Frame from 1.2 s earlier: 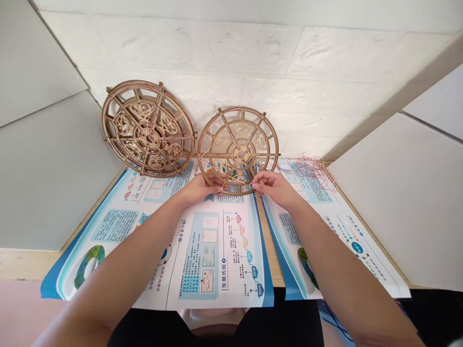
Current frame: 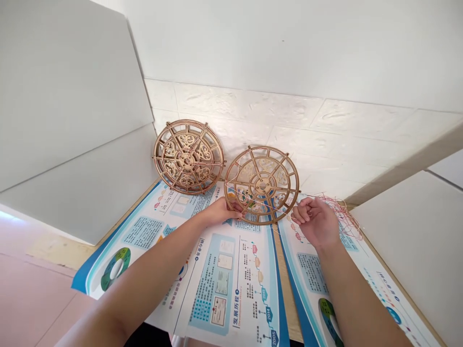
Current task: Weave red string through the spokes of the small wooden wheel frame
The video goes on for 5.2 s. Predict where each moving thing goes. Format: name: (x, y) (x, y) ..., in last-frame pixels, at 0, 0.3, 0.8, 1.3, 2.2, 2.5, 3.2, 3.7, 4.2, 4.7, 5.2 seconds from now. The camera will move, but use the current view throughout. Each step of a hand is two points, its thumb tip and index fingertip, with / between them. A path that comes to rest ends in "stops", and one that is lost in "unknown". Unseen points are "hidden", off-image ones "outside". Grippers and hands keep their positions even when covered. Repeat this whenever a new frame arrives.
thin red string: (279, 198) (285, 194) (286, 192) (286, 191) (290, 191) (311, 195) (322, 199) (330, 200) (312, 206) (307, 211) (304, 208)
right hand: (313, 197)/(304, 206) (333, 193)/(313, 200) (339, 195)/(318, 202) (341, 195)/(320, 203) (348, 195)/(321, 198) (339, 197)/(334, 200) (369, 196)/(360, 201) (372, 201)/(365, 208) (333, 211)/(320, 207) (318, 217)/(307, 211) (317, 210)/(306, 210)

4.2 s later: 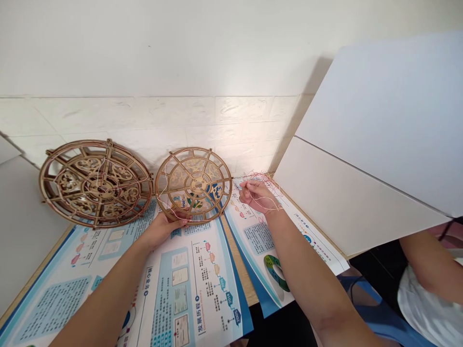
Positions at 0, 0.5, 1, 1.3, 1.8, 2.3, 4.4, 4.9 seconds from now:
thin red string: (235, 187) (233, 192) (231, 191) (233, 191) (233, 190) (227, 191) hidden hidden
left hand: (190, 219)/(189, 216) (190, 220)/(189, 215) (190, 220)/(189, 216) (190, 220)/(189, 215) (189, 220)/(188, 217) (189, 220)/(189, 216) (182, 221)/(185, 218) (180, 218)/(185, 213)
right hand: (247, 185)/(241, 185) (241, 194)/(234, 192) (239, 189)/(233, 192) (239, 188)/(235, 193) (235, 186)/(237, 192) (230, 188)/(232, 191) unknown

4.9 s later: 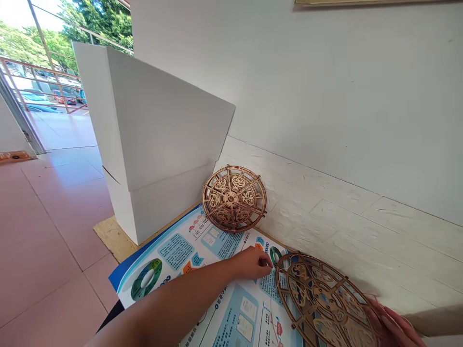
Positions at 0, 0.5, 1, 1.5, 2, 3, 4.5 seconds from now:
small wooden wheel frame: hidden (303, 314) (280, 323) (279, 322) (280, 322) (283, 323) (285, 299)
thin red string: hidden (255, 337) outside outside outside (294, 273) (305, 267)
left hand: (269, 273)/(272, 272) (275, 265)/(271, 249) (277, 262)/(270, 258) (279, 264)/(267, 257) (278, 263)/(267, 257) (279, 263)/(270, 259) (259, 243)/(263, 248)

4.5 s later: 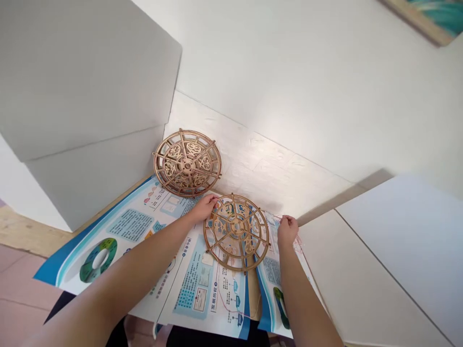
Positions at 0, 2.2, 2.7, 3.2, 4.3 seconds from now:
small wooden wheel frame: (237, 230) (234, 225) (234, 222) (234, 220) (233, 218)
thin red string: (250, 207) (346, 174) (361, 247) (295, 275) (212, 253)

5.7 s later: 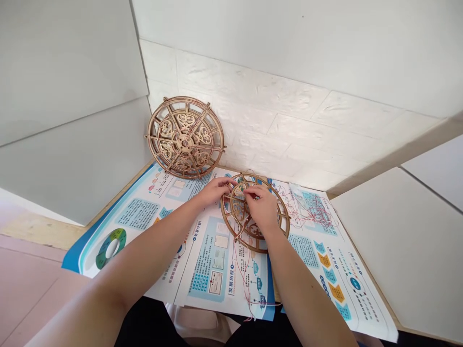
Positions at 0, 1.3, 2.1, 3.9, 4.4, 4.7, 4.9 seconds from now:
small wooden wheel frame: (255, 212) (256, 209) (254, 209) (250, 207) (253, 205) (252, 205) (251, 201)
thin red string: (242, 231) (238, 236) (236, 239) (240, 217) (254, 260) (245, 265) (245, 260)
right hand: (248, 192)/(242, 192) (239, 195)/(237, 174) (235, 197)/(235, 180) (261, 208)/(255, 205) unknown

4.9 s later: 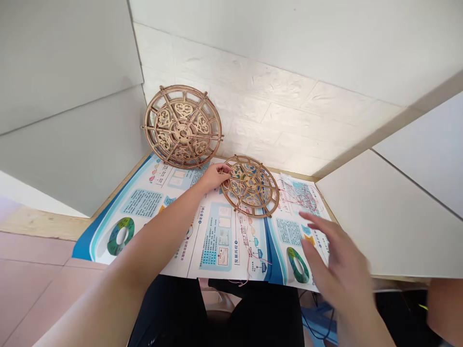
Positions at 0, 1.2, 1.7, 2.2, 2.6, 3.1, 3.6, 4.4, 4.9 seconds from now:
thin red string: (247, 236) (243, 233) (251, 218) (243, 217) (248, 219) (247, 223) (247, 223) (241, 216) (241, 205)
right hand: (303, 235)/(306, 215) (238, 199)/(243, 201) (252, 193)/(253, 197) (241, 200)/(241, 202) (240, 199)/(240, 201) (242, 200)/(242, 202) (242, 199)/(244, 200) (242, 201)/(239, 199) (245, 200)/(239, 196)

